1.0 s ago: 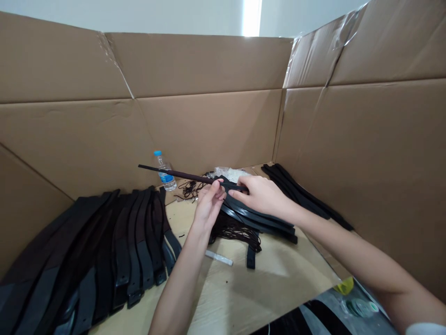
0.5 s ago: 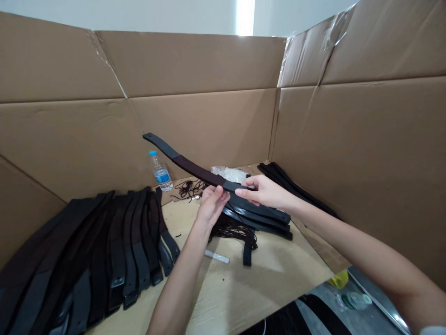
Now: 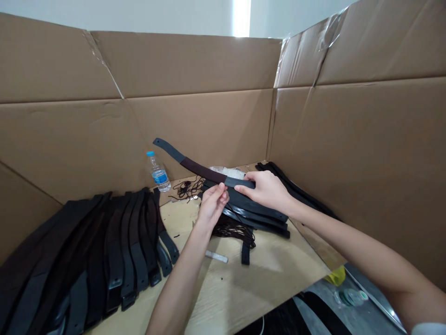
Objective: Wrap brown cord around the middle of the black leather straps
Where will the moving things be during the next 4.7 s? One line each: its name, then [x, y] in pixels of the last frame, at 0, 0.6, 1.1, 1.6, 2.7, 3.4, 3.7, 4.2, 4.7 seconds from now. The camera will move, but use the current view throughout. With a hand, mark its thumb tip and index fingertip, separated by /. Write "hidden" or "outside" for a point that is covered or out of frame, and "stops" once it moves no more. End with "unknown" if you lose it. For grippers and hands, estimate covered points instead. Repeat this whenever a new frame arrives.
black strap with brown cord wrap: [205, 172] [193, 176] [211, 175] [220, 171] [254, 183] [252, 179] [250, 178] [248, 174] [246, 173]
left hand: [227, 184]/[224, 191] [223, 180]/[220, 191] [234, 193]/[234, 193] [242, 194]/[234, 205] [254, 212]/[249, 225] [251, 210]/[251, 218] [251, 208]/[253, 214] [254, 208]/[256, 213] [256, 210]/[258, 216]
right hand: [236, 186]/[244, 188] [236, 188]/[236, 191] [235, 203]/[242, 209] [241, 206]/[238, 212] [253, 212]/[242, 235] [251, 209]/[241, 216] [251, 207]/[240, 208] [250, 205]/[242, 212] [251, 203]/[244, 210]

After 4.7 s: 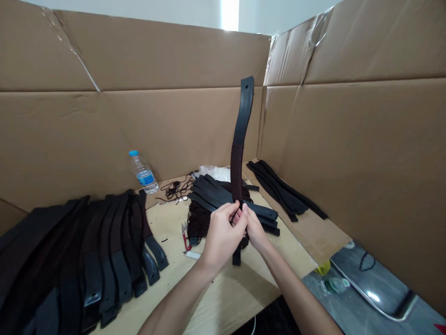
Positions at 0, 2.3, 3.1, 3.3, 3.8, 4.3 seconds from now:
black strap with brown cord wrap: [236, 173] [227, 170] [199, 178] [186, 182] [174, 202] [193, 196]
left hand: [246, 210]/[248, 216] [241, 213]/[236, 191] [229, 206]/[232, 215] [218, 201]/[215, 186] [216, 195]/[217, 188] [197, 199]/[193, 215]
right hand: [242, 203]/[234, 211] [230, 193]/[215, 196] [219, 199]/[210, 215] [213, 205]/[205, 218] [202, 223]/[206, 232] [207, 212]/[221, 232]

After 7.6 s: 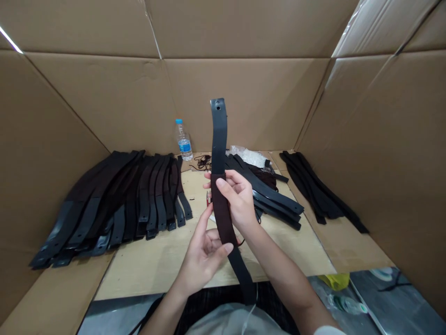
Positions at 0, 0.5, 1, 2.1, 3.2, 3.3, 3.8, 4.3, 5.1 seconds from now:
black strap with brown cord wrap: [222, 210] [217, 217] [193, 206] [185, 213] [185, 223] stops
red thread snips: [208, 199] [208, 199] [208, 199] [207, 195] [197, 252] [196, 252] [196, 251] [197, 251] [198, 255]
left hand: [231, 242]/[208, 200] [231, 245]/[204, 200] [211, 231]/[191, 196] [193, 238]/[182, 208] [192, 245]/[181, 219] [193, 245]/[181, 219] [193, 246]/[184, 220] stops
right hand: [216, 179]/[215, 179] [205, 186]/[218, 177] [212, 168]/[208, 161] [206, 192]/[205, 198] [196, 253]/[194, 262] [194, 252]/[194, 261] [192, 251]/[190, 264] [193, 251]/[194, 268] [198, 253]/[196, 276]

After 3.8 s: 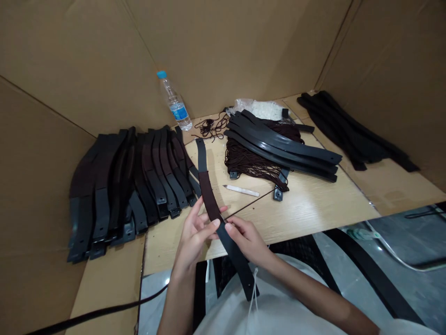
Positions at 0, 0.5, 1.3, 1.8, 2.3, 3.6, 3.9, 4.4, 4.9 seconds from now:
black strap with brown cord wrap: [209, 197] [211, 197] [211, 197] [212, 198] [211, 198] [165, 193] [155, 195] [149, 197] [145, 193]
red thread snips: [226, 221] [228, 222] [231, 225] [230, 225] [229, 226] [202, 160] [205, 161] [210, 162] [210, 162]
left hand: [225, 219]/[205, 194] [226, 220]/[207, 194] [227, 220]/[206, 193] [227, 221]/[207, 193] [226, 220]/[206, 193] [188, 211]/[168, 186] [181, 213]/[159, 185] [187, 222]/[154, 188] [192, 215]/[156, 178]
right hand: [225, 224]/[224, 235] [226, 223]/[230, 237] [233, 225]/[234, 244] [231, 225]/[231, 245] [229, 226]/[230, 246] [201, 165]/[203, 157] [197, 155]/[198, 150] unknown

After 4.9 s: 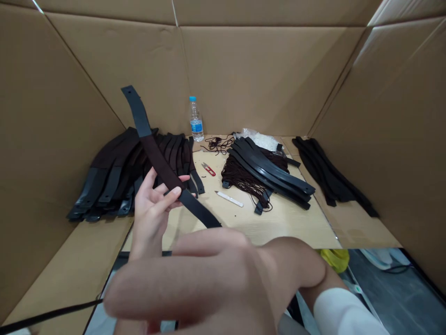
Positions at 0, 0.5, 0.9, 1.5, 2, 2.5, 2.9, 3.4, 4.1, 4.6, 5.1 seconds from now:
black strap with brown cord wrap: [162, 167] [181, 155] [187, 151] [189, 168] [192, 163] [194, 163] [208, 168] [216, 169] [214, 178] [207, 174] [198, 171]
white craft knife: [230, 199] [230, 199] [226, 195] [243, 178] [248, 183] [246, 183] [244, 183] [237, 186] [243, 184] [246, 176] [236, 182]
left hand: [187, 188]/[170, 161] [191, 167]/[186, 154] [191, 160]/[189, 148] [191, 169]/[189, 158] [195, 174]/[194, 162] [199, 175]/[197, 162] [213, 179]/[210, 165] [226, 185]/[215, 168] [229, 197]/[225, 178] [226, 190]/[216, 174] [222, 186]/[210, 172]

